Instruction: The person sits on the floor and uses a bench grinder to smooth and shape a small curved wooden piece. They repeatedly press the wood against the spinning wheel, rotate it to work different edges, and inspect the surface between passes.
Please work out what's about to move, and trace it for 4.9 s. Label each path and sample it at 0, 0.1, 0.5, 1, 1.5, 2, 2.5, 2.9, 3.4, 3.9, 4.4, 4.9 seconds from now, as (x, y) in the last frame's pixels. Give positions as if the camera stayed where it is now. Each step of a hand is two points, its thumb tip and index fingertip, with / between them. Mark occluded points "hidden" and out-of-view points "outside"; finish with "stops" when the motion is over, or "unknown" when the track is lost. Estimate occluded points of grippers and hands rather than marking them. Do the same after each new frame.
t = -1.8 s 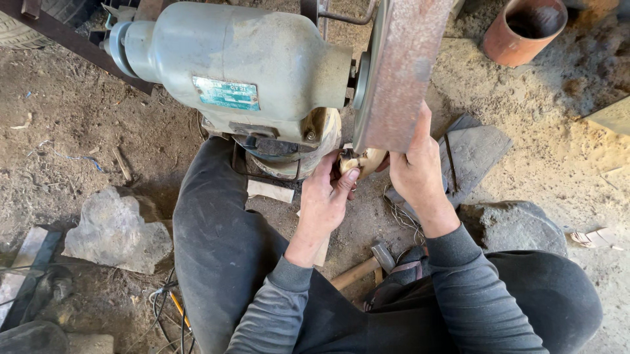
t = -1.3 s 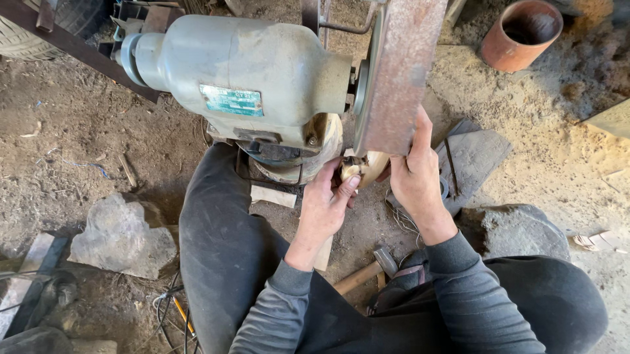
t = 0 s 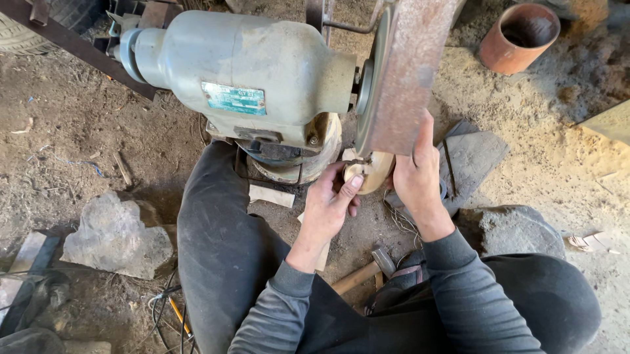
curved wooden handle piece with dark knot: (374, 172) (375, 171) (367, 169) (346, 209) (372, 196) (358, 175) (354, 172) (353, 173) (351, 177) (353, 172) stops
left hand: (358, 178)/(355, 167) (360, 176)/(358, 164) (350, 171)/(348, 155) (336, 170)/(349, 154) (341, 177)/(386, 177) (324, 174)/(339, 167) (318, 163)/(336, 166) (318, 160)/(335, 162) (315, 163)/(332, 167) (318, 161)/(337, 163) (316, 159)/(335, 162) (318, 160)/(342, 161)
right hand: (401, 138)/(418, 105) (402, 137)/(422, 100) (399, 135)/(420, 107) (382, 230)/(383, 215) (390, 175)/(410, 155) (399, 144)/(397, 141) (397, 145)/(394, 150) (399, 142)/(395, 142) (394, 149)/(394, 160) (401, 142)/(394, 140) stops

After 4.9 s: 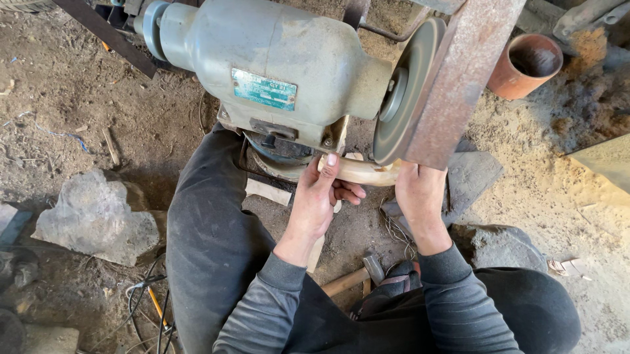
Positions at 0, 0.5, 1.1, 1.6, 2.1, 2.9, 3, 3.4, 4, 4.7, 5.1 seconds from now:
curved wooden handle piece with dark knot: (362, 172) (361, 172) (357, 173) (349, 195) (373, 246) (438, 220) (439, 218) (416, 196) (384, 177) (380, 174) (377, 174)
left hand: (330, 157)/(351, 160) (327, 152)/(345, 163) (323, 148)/(339, 161) (321, 174)/(327, 169) (366, 256)/(378, 216) (410, 252)/(397, 221) (408, 248)/(394, 219) (386, 223)/(375, 194) (366, 195)/(353, 173) (365, 174)/(370, 166) (365, 172)/(372, 172)
right hand: (411, 147)/(406, 143) (411, 149)/(408, 141) (405, 152)/(398, 167) (392, 217)/(388, 194) (395, 241)/(375, 227) (468, 220)/(437, 200) (467, 216)/(438, 194) (445, 193)/(464, 158) (414, 157)/(433, 129) (397, 138)/(430, 99) (389, 134)/(404, 116)

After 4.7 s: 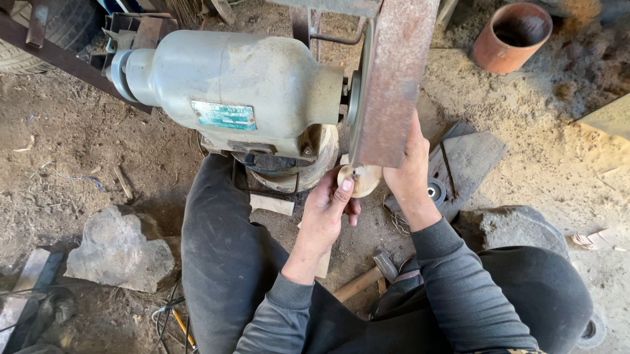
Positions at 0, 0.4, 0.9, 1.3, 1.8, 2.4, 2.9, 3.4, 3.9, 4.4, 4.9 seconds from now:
curved wooden handle piece with dark knot: (365, 177) (363, 177) (360, 176) (358, 176) (358, 189) (382, 221) (397, 213) (381, 193) (376, 174) (379, 176) (388, 194)
left hand: (348, 180)/(356, 170) (347, 178)/(359, 176) (344, 176)/(355, 177) (341, 176)/(353, 176) (336, 204)/(349, 198) (356, 242)/(387, 257) (394, 249)/(398, 236) (397, 215)/(405, 206) (385, 189)/(392, 189) (381, 183)/(395, 190) (404, 216)/(418, 217)
right hand: (378, 139)/(402, 97) (370, 136)/(382, 116) (370, 135)/(381, 123) (369, 137)/(380, 126) (377, 149)/(386, 128) (407, 214)/(377, 201) (402, 214)/(426, 169) (377, 166)/(376, 144) (389, 126)/(390, 107) (386, 132)/(383, 111) (382, 163)/(383, 143)

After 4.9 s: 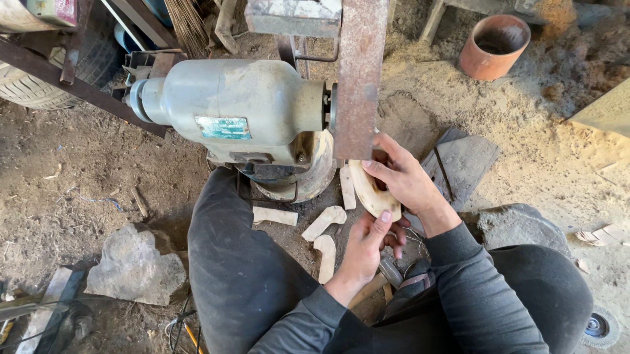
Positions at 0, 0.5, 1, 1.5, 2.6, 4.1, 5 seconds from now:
curved wooden handle piece with dark knot: (372, 193) (362, 182) (360, 174) (363, 175) (378, 200) (365, 176) (415, 240)
left hand: (385, 211)/(401, 213) (374, 198)/(382, 195) (365, 177)/(374, 188) (377, 191)/(382, 188) (398, 249)/(378, 210) (362, 190)/(366, 174) (380, 276)/(371, 248)
right hand: (365, 164)/(366, 147) (366, 147)/(368, 122) (370, 122)/(377, 103) (366, 135)/(366, 109) (387, 204)/(385, 167) (372, 148)/(370, 150) (429, 237)/(414, 211)

